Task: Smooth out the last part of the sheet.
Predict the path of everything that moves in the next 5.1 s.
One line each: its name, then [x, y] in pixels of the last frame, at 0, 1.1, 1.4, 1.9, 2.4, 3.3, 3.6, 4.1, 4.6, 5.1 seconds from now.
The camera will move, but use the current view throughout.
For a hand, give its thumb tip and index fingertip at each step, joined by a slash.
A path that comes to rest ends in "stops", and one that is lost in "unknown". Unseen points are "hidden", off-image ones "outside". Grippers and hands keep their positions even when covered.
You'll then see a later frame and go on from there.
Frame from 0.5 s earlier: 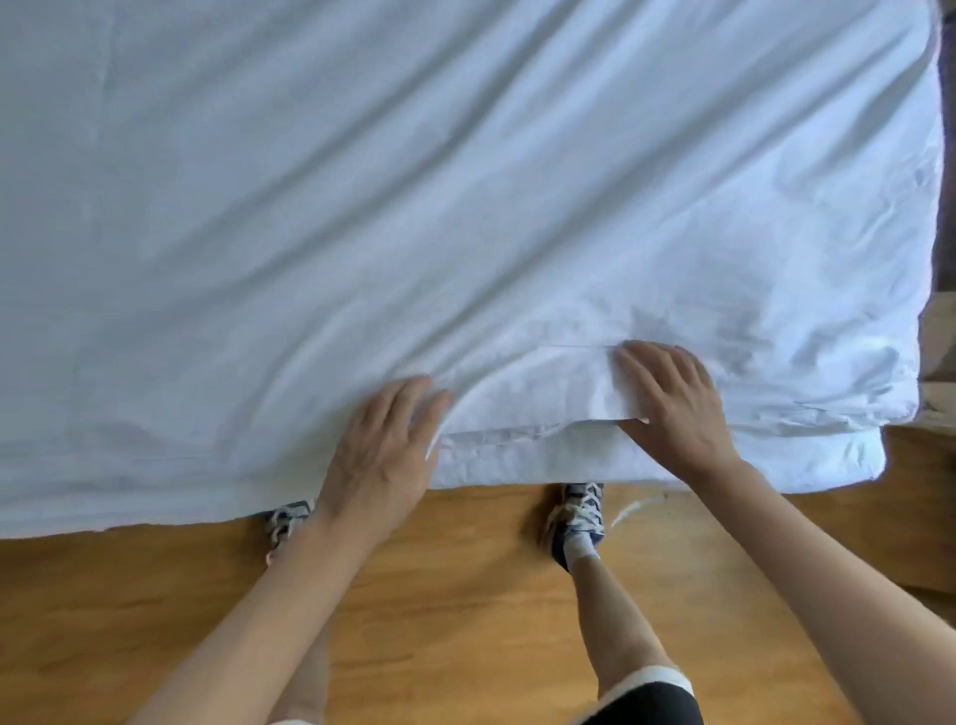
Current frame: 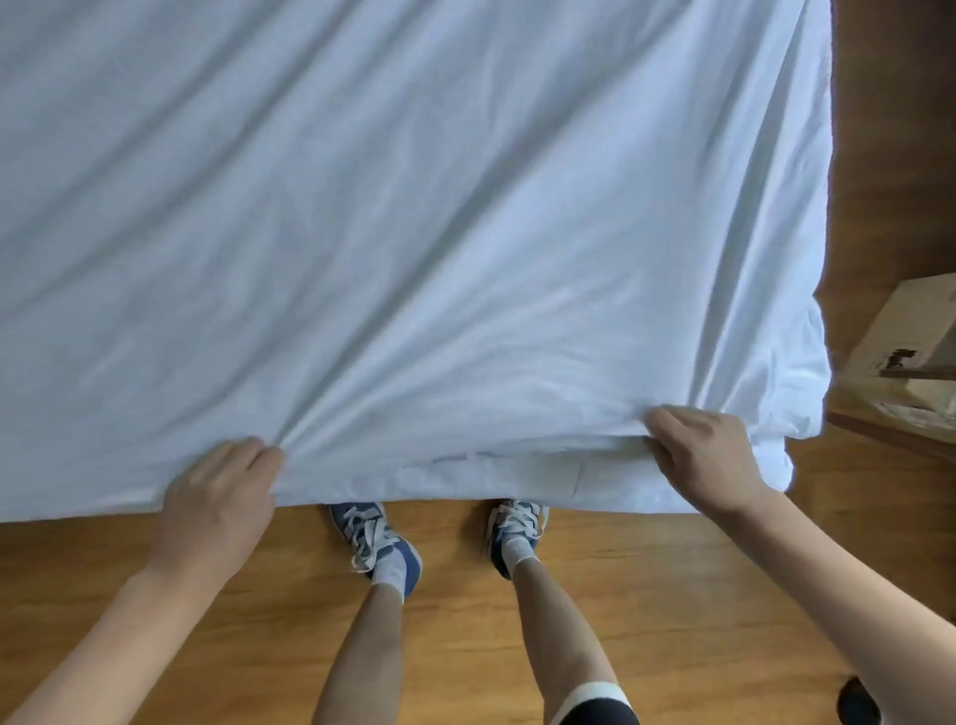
white bed sheet: [403, 247] [594, 272] [600, 265] [633, 276] [554, 257] [569, 274] [531, 277] [488, 287] [513, 284] [457, 251]
left hand: [243, 483]/[268, 470] [703, 429]/[734, 428] [724, 430]/[735, 433] [725, 451]/[722, 447] [684, 504]/[714, 503] [666, 404]/[672, 377] [649, 427]/[662, 398] [564, 414]/[575, 384] [534, 297]/[520, 246] [575, 491]/[590, 430]
right hand: [647, 419]/[660, 435] [754, 364]/[772, 326] [810, 354]/[803, 338] [810, 319]/[785, 319] [835, 382]/[832, 418] [788, 353]/[787, 373] [795, 424]/[762, 447] [808, 440]/[798, 449] [611, 196]/[637, 135] [784, 379]/[809, 369]

